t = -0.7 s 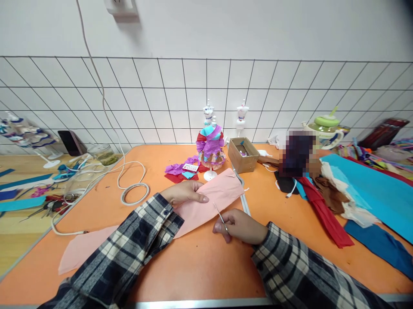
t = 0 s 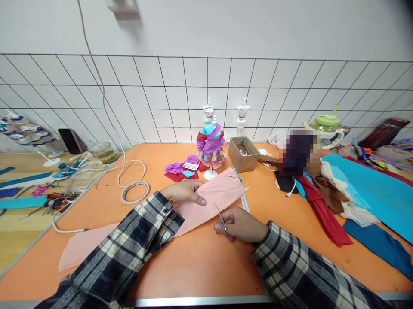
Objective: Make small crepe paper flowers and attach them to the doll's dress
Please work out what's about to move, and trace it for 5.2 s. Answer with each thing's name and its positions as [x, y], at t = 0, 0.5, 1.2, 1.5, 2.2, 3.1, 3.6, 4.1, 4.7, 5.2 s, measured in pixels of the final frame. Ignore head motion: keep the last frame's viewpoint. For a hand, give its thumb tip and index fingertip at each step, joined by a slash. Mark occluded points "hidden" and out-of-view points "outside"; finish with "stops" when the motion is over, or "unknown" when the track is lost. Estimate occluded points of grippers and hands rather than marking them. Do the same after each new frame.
small white-handled scissors: [223, 221] [223, 220] [223, 222] [224, 218] [225, 216] [224, 215] [229, 218] stops
left hand: [207, 207]/[213, 199] [208, 209]/[215, 200] [209, 213]/[217, 204] [211, 202]/[212, 203] [212, 199]/[214, 200] [211, 197]/[212, 191] [211, 199]/[215, 192] [212, 201]/[216, 194] [217, 205]/[219, 200] [217, 204]/[220, 198]
right hand: [213, 229]/[220, 235] [214, 228]/[219, 237] [214, 230]/[224, 236] [214, 225]/[223, 232] [214, 223]/[219, 230] [225, 225]/[221, 240] [231, 226]/[228, 244] [229, 219]/[227, 238] [223, 223]/[223, 236] [219, 224]/[222, 232]

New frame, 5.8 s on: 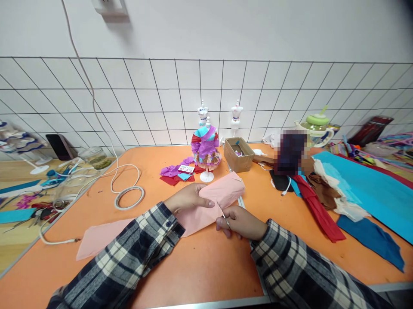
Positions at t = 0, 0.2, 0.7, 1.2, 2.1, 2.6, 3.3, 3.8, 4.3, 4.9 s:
left hand: [215, 206]/[218, 200] [215, 206]/[219, 197] [215, 209]/[219, 199] [216, 211]/[219, 201] [217, 214]/[222, 204] [217, 214]/[222, 204] [216, 205]/[223, 196] [218, 205]/[224, 197] stops

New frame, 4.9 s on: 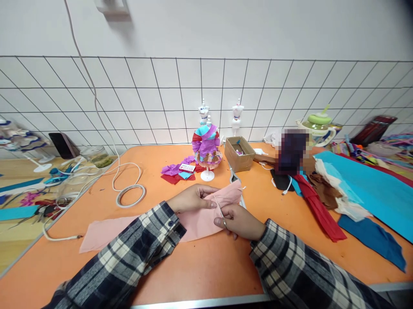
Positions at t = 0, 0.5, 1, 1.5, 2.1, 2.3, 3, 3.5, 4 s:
long pink crepe paper strip: [191, 226] [192, 228] [192, 228] [192, 228] [191, 231] [191, 232] [191, 233] [175, 215] [143, 221]
small white-handled scissors: [223, 216] [222, 216] [222, 216] [221, 216] [221, 217] [221, 216] [221, 217] [230, 209] [219, 205]
left hand: [219, 207]/[227, 196] [220, 211]/[229, 200] [221, 214]/[230, 203] [220, 212]/[220, 182] [220, 217]/[227, 190] [219, 217]/[227, 191] [220, 222]/[229, 196] [196, 196]/[199, 180] [208, 208]/[213, 184]
right hand: [213, 222]/[223, 228] [214, 223]/[223, 227] [213, 223]/[225, 227] [213, 224]/[226, 226] [213, 226]/[222, 230] [213, 224]/[222, 229] [213, 228]/[221, 231] [225, 216]/[230, 207] [217, 208]/[220, 206]

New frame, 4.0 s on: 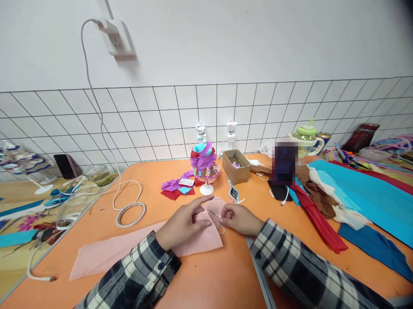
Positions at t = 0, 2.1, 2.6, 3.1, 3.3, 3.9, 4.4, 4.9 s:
long pink crepe paper strip: [143, 240] [353, 193] stops
small pink crepe paper square: [217, 209] [217, 209] [217, 209] [217, 209] [217, 209] [213, 209] [214, 211] [209, 215]
small white-handled scissors: [219, 220] [219, 218] [219, 218] [219, 218] [219, 218] [216, 216] [221, 219] [224, 212]
left hand: [208, 223]/[212, 199] [206, 246]/[213, 235] [205, 244]/[211, 236] [208, 243]/[215, 233] [204, 227]/[209, 216] [199, 215]/[205, 211] [202, 219]/[202, 218] [203, 226]/[202, 224]

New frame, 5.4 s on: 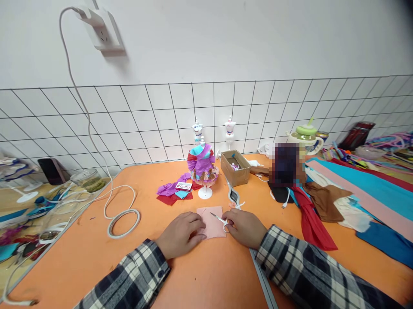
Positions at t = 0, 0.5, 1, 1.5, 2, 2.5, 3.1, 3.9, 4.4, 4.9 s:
left hand: [204, 237]/[205, 231] [203, 232]/[206, 234] [202, 233]/[205, 230] [202, 229]/[198, 216] [205, 240]/[209, 233] [202, 230]/[208, 224] [196, 218]/[200, 214] [217, 249]/[223, 238] [220, 251]/[230, 240] [204, 218]/[207, 211]
right hand: [229, 225]/[224, 222] [230, 224]/[223, 219] [231, 224]/[224, 220] [231, 222]/[227, 224] [229, 227]/[225, 226] [232, 209]/[228, 207] [232, 206]/[234, 208] [225, 230]/[223, 233] [235, 207]/[230, 206] [246, 199]/[245, 200]

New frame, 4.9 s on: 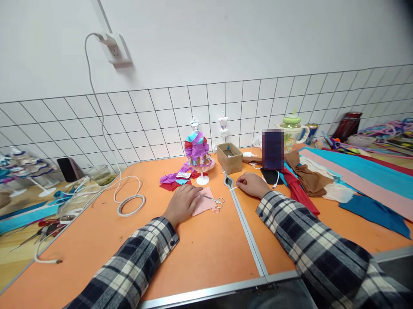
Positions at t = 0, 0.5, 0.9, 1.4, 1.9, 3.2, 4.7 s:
left hand: [199, 196]/[202, 192] [197, 196]/[202, 190] [205, 201]/[208, 202] [205, 203]/[207, 203] [207, 204]/[210, 208] [199, 204]/[197, 181] [204, 219]/[210, 195]
right hand: [238, 183]/[239, 185] [230, 184]/[228, 186] [211, 199]/[211, 200] [210, 202]/[209, 201] [210, 203]/[208, 204] [234, 183]/[233, 171] [234, 192]/[234, 171]

